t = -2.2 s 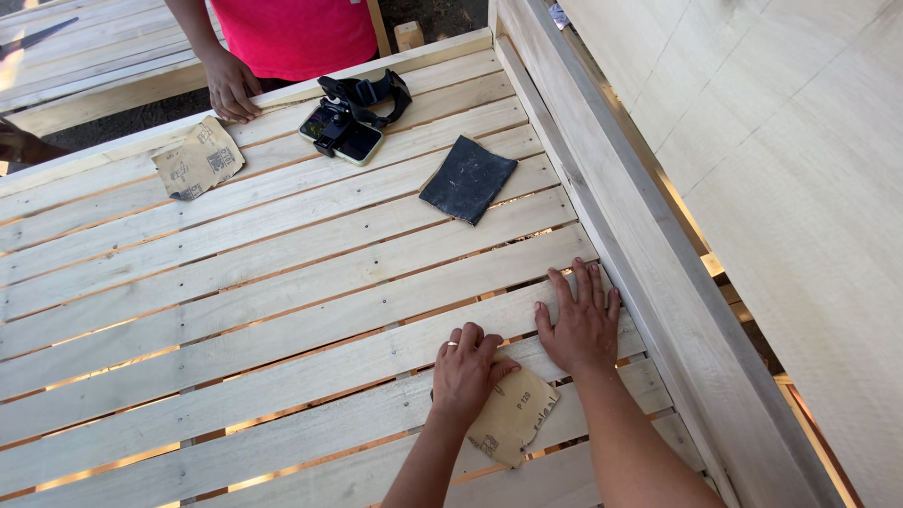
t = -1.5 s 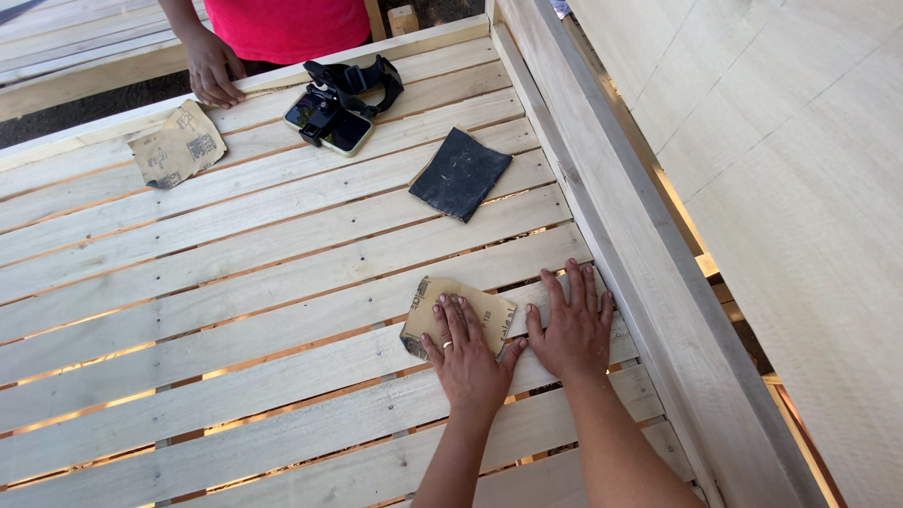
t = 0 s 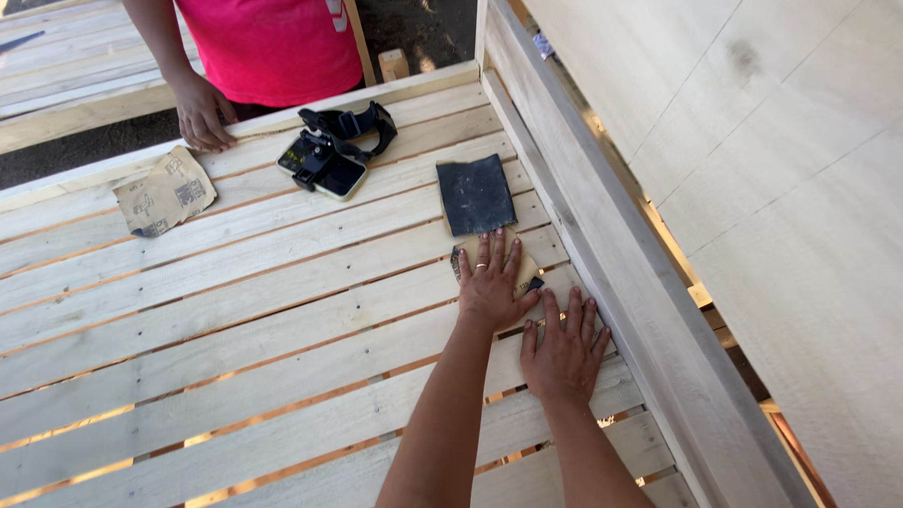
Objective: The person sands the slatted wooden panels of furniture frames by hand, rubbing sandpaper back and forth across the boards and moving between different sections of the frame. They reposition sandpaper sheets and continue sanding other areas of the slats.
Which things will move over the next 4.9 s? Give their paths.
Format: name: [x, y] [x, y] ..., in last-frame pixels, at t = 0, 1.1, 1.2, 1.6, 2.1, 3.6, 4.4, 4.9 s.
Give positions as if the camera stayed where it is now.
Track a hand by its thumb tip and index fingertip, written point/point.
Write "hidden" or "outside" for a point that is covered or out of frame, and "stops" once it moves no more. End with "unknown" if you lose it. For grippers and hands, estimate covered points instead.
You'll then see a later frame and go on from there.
tan sandpaper sheet: [495, 270] [482, 294] [435, 303] [300, 366] [337, 311] [367, 328] [355, 319] [355, 306]
black sandpaper sheet: [476, 195] [470, 216] stops
left hand: [547, 289]/[518, 228] [510, 290]/[486, 251] [465, 298]/[439, 263] [329, 350]/[295, 324] [368, 302]/[345, 271] [409, 333]/[383, 296] [393, 318]/[367, 285] [392, 302]/[367, 271]
right hand: [530, 324]/[550, 287] [529, 330]/[562, 294] [529, 329]/[562, 293] [449, 328]/[479, 288] [439, 337]/[469, 295] [428, 333]/[455, 293] [424, 332]/[452, 293] [421, 341]/[449, 300]

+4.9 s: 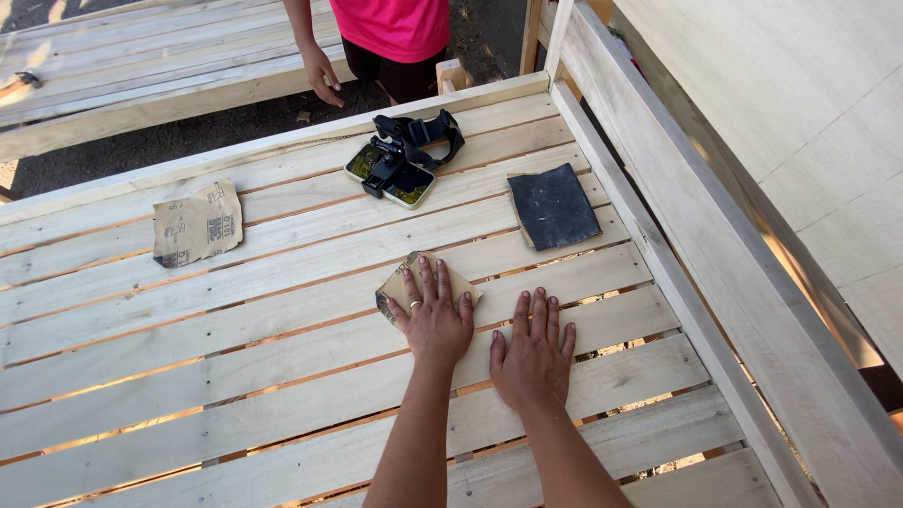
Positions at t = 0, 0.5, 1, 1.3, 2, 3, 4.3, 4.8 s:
tan sandpaper sheet: [426, 295] [425, 299] [424, 299] [423, 299] [411, 336] [383, 316] [385, 285] [392, 287]
left hand: [466, 292]/[439, 258] [463, 295]/[438, 263] [461, 297]/[436, 264] [461, 297]/[436, 264] [447, 337]/[422, 304] [416, 316]/[397, 284] [419, 283]/[398, 250] [426, 283]/[399, 252]
right hand: [499, 334]/[529, 292] [497, 337]/[527, 296] [495, 339]/[524, 298] [494, 337]/[524, 297] [494, 330]/[523, 289] [488, 326]/[517, 285] stops

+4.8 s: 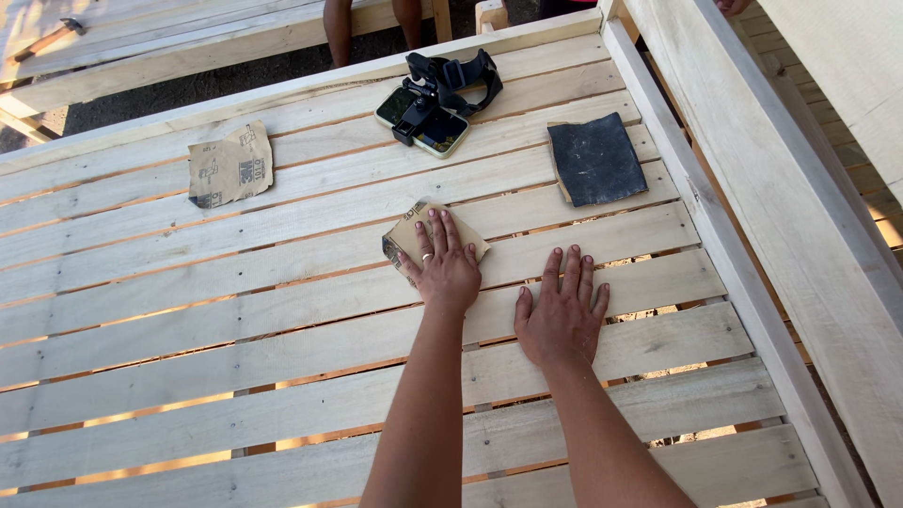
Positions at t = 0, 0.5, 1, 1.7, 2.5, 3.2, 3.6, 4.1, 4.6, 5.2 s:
tan sandpaper sheet: [433, 244] [463, 253] [469, 261] [460, 267] [451, 254] [449, 249] [429, 267] [418, 255] [410, 235] [418, 225]
left hand: [468, 242]/[442, 208] [500, 261]/[476, 224] [504, 272]/[483, 235] [496, 278]/[477, 241] [496, 266]/[473, 229] [495, 255]/[470, 219] [473, 278]/[451, 244] [460, 261]/[440, 229] [452, 236]/[435, 206] [458, 225]/[443, 194]

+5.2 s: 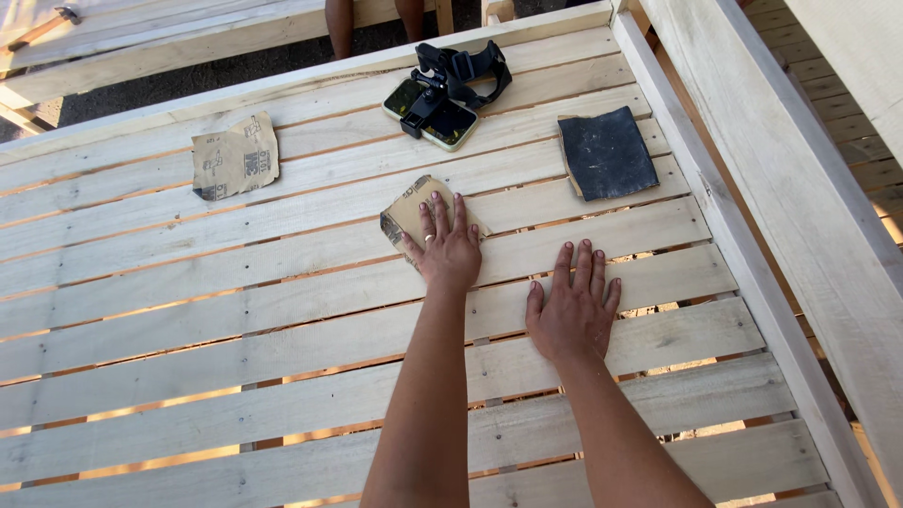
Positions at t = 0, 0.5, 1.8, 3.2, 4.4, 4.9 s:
tan sandpaper sheet: [432, 222] [467, 301] [491, 308] [498, 310] [513, 368] [504, 360]
left hand: [474, 222]/[457, 190] [427, 305]/[409, 277] [399, 323]/[376, 291] stops
right hand: [537, 287]/[572, 245] [540, 278]/[572, 236] [503, 314]/[512, 260] [464, 310]/[481, 264] [475, 365]/[493, 315] [463, 349]/[487, 303]

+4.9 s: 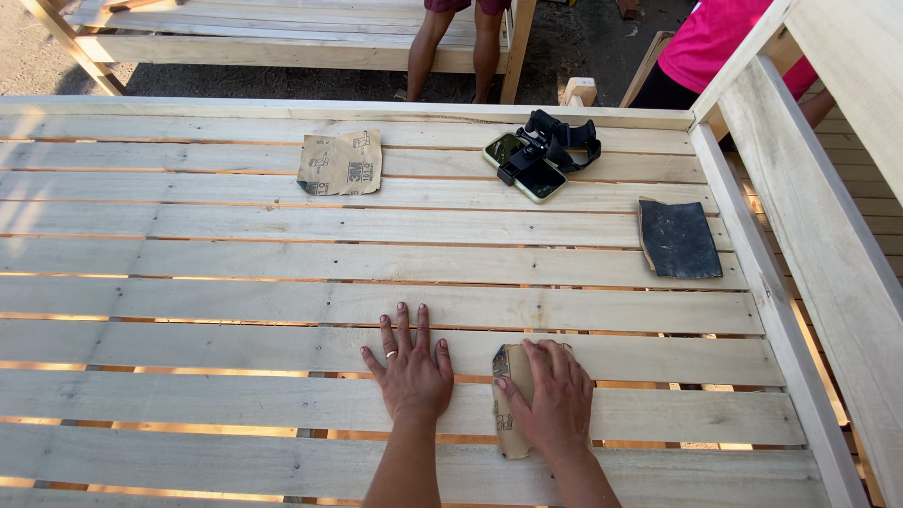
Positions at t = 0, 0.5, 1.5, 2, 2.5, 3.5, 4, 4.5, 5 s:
tan sandpaper sheet: [536, 399] [548, 363] [549, 346] [560, 372] [571, 341] [579, 360] [570, 334] [549, 329] [537, 350]
right hand: [501, 381]/[529, 342] [503, 361]/[530, 318] [488, 339]/[521, 293] [500, 345]/[532, 309] [518, 328]/[537, 310] [525, 333]/[541, 309] [521, 321]/[533, 301] [496, 326]/[510, 302] [478, 340]/[489, 311]

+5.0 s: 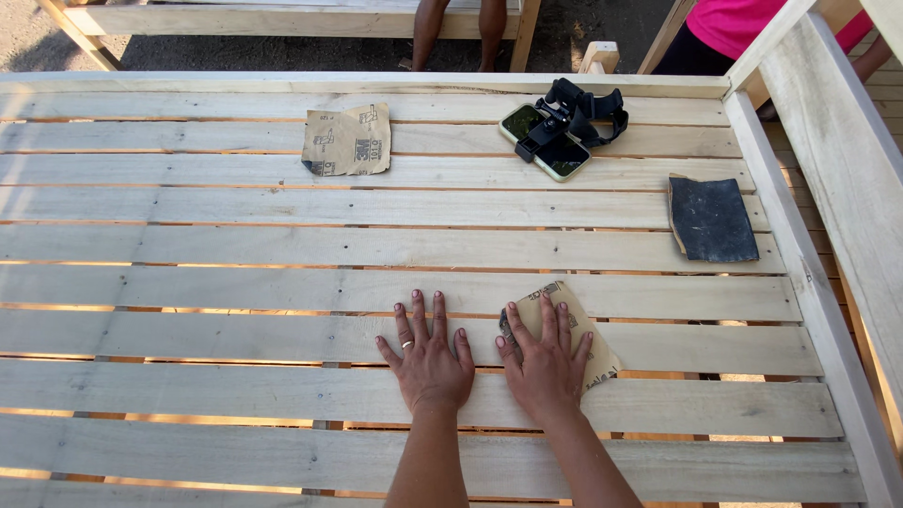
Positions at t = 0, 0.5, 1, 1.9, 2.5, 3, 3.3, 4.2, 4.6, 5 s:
tan sandpaper sheet: [559, 339] [533, 326] [511, 300] [544, 356] [550, 347] [539, 345] [543, 342] [541, 337] [535, 350] [532, 367]
right hand: [497, 329]/[508, 297] [471, 342]/[480, 298] [462, 324]/[461, 287] [488, 378]/[496, 329] [496, 366]/[514, 315] [503, 343]/[526, 305] [510, 339]/[524, 301] [509, 330]/[525, 299] [499, 341]/[515, 301] [493, 362]/[508, 316]

